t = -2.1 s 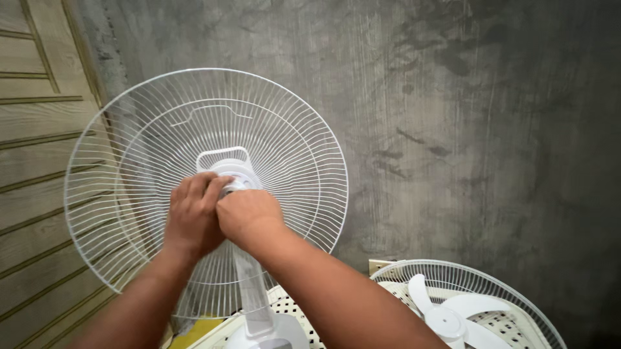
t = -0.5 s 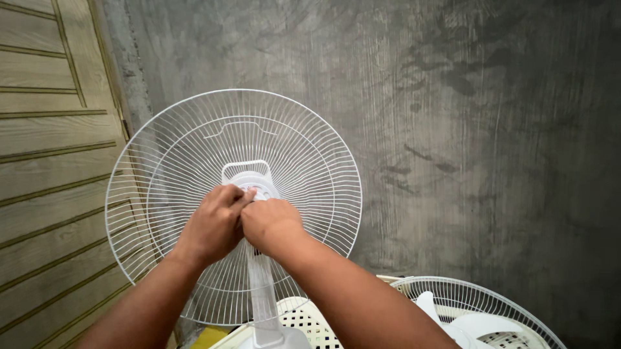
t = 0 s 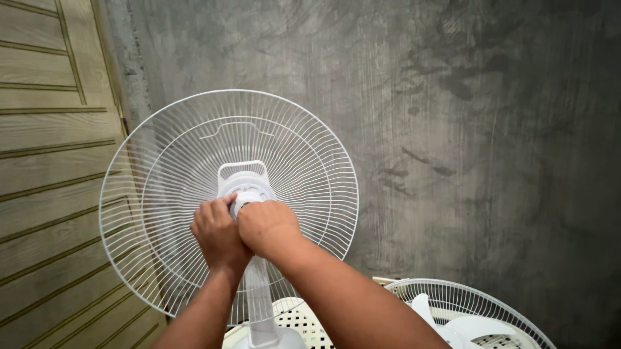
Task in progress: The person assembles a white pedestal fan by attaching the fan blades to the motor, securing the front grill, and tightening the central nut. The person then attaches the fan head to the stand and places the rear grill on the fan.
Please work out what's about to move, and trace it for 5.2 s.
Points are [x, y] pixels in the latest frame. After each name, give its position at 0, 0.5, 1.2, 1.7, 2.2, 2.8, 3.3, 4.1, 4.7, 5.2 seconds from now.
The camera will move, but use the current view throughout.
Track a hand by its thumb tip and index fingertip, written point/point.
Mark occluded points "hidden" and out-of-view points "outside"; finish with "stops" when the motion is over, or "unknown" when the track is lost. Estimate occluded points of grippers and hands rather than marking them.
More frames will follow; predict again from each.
left hand: [250, 217]/[232, 195] [248, 216]/[237, 195] [248, 217]/[239, 196] [240, 226]/[236, 193] [245, 231]/[249, 196] [245, 229]/[254, 202] [245, 228]/[257, 202] [241, 227]/[241, 197] [240, 228]/[241, 201] [233, 227]/[226, 188]
right hand: [249, 224]/[252, 226] [250, 225]/[253, 228] [251, 224]/[253, 227] [250, 225]/[255, 227] [250, 227]/[254, 231] [250, 227]/[255, 231] [251, 227]/[256, 232] [253, 227]/[256, 231] [253, 226]/[257, 230] [246, 231]/[252, 210]

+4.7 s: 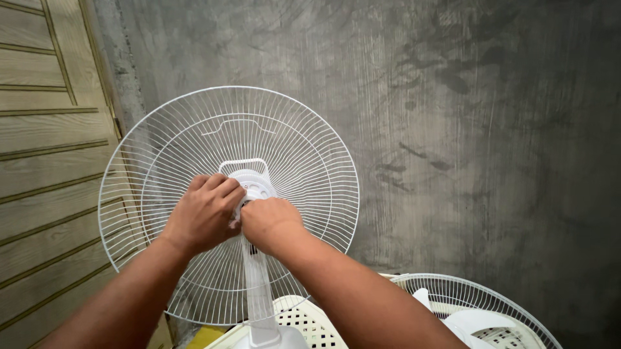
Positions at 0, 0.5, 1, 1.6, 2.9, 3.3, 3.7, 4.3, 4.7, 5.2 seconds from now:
white wire fan grille with handle: [236, 200] [224, 197] [231, 193] [230, 195] [222, 198] [229, 200] [229, 198] [228, 196] [231, 199] [230, 202]
left hand: [239, 223]/[239, 196] [231, 223]/[224, 183] [247, 221]/[231, 188] [240, 216]/[215, 173] [242, 223]/[238, 186] [240, 208]/[237, 187] [240, 207]/[241, 190] [240, 207]/[239, 184] [240, 222]/[240, 190] [237, 223]/[238, 196]
right hand: [252, 221]/[256, 225] [244, 226]/[251, 205] [247, 221]/[249, 189] [235, 221]/[241, 187] [239, 218]/[245, 193] [240, 209]/[254, 226] [241, 210]/[254, 222] [240, 210]/[247, 212] [240, 212]/[248, 216] [242, 223]/[250, 226]

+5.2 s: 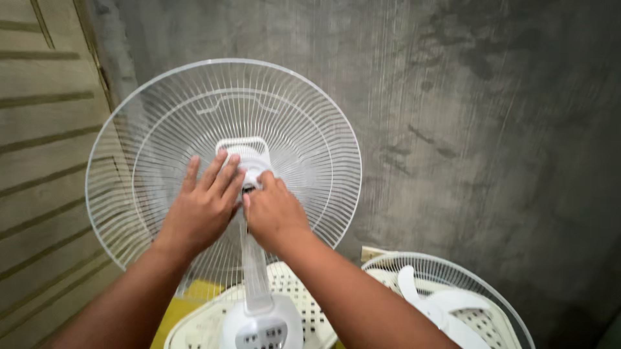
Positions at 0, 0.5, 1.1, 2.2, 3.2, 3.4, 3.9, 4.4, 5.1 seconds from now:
white plastic lock nut: [249, 184] [245, 183] [246, 178] [246, 182] [236, 178] [241, 174] [239, 175] [238, 172] [239, 182]
left hand: [237, 199]/[240, 171] [236, 193]/[235, 166] [238, 188]/[233, 161] [233, 205]/[236, 164] [249, 194]/[251, 168] [245, 193]/[254, 173] [241, 197]/[257, 178] [246, 194]/[262, 181] [229, 200]/[228, 164]
right hand: [243, 200]/[251, 203] [240, 197]/[245, 201] [246, 199]/[247, 199] [248, 203]/[258, 189] [344, 156]/[337, 151] [345, 164]/[340, 151] [344, 169]/[335, 157] [343, 171]/[335, 159] [260, 195]/[254, 154]

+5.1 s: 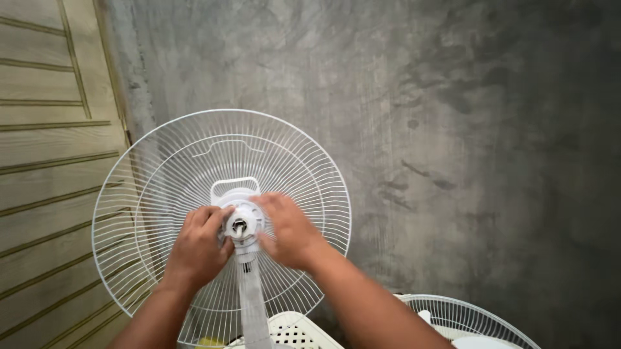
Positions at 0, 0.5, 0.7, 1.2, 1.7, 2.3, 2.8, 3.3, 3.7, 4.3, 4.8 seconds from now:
white plastic lock nut: [241, 225] [235, 224] [233, 224] [234, 223] [234, 224] [236, 225] [237, 224] [238, 224] [241, 222] [230, 217] [230, 217]
left hand: [232, 242]/[231, 210] [230, 241]/[226, 209] [229, 242]/[228, 206] [235, 240]/[230, 213] [234, 242]/[229, 212] [229, 243]/[227, 214] [230, 242]/[227, 211] [232, 245]/[231, 214] [225, 238]/[233, 208] [289, 220]/[289, 213] [401, 306]/[400, 298]
right hand: [258, 236]/[252, 200] [245, 228]/[242, 216] [241, 227]/[236, 211] [241, 235]/[242, 215] [236, 237]/[242, 213] [236, 215]/[251, 213] [234, 202]/[246, 231] [241, 205]/[247, 229] [246, 206]/[257, 238] [331, 223]/[335, 230] [438, 288]/[435, 294]

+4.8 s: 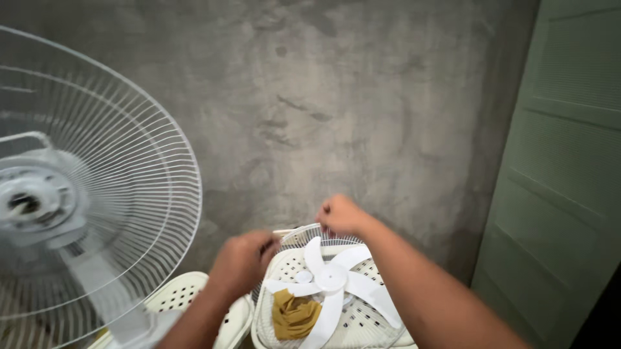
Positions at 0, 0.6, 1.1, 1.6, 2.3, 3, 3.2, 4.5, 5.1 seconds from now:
white five-blade fan propeller: [331, 277] [339, 275] [344, 261] [367, 186] [115, 165] outside outside outside outside
left hand: [276, 247]/[276, 240] [313, 269]/[308, 268] [304, 250]/[305, 247] [321, 212]/[311, 185] [150, 212]/[113, 130] outside outside outside [35, 235]/[51, 222]
right hand: [320, 218]/[319, 223] [355, 295]/[356, 254] [362, 279]/[362, 255] [368, 211]/[382, 190] [186, 205]/[199, 156] [59, 244]/[79, 197] [31, 242]/[49, 188] [41, 195]/[72, 193] [24, 218]/[61, 204]

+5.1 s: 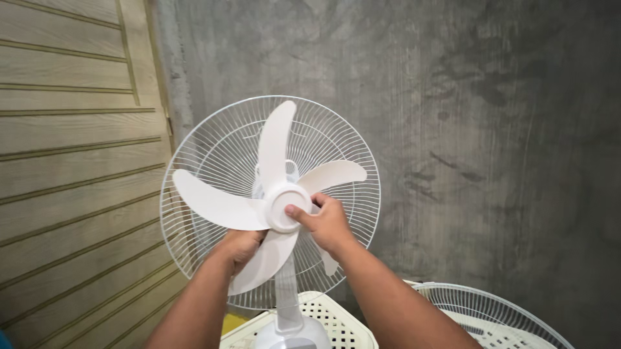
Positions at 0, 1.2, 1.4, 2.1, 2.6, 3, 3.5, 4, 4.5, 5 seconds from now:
white five-blade fan propeller: [288, 207] [282, 214] [278, 215] [279, 216] [281, 217] [284, 217] [286, 210] [283, 217] [274, 217] [280, 208]
left hand: [276, 222]/[277, 216] [288, 226]/[257, 196] [281, 225]/[263, 205] [280, 221]/[261, 205] [283, 221]/[261, 202] [285, 220]/[264, 200] [285, 215]/[263, 190] [280, 220]/[263, 193] [276, 218]/[261, 177] [275, 212]/[270, 209]
right hand: [287, 210]/[296, 206] [293, 213]/[293, 215] [305, 221]/[290, 218] [301, 211]/[292, 207] [301, 210]/[288, 217] [298, 215]/[287, 213] [291, 211]/[287, 224] [349, 158]/[365, 141] [355, 167]/[348, 170] [317, 207]/[310, 184]

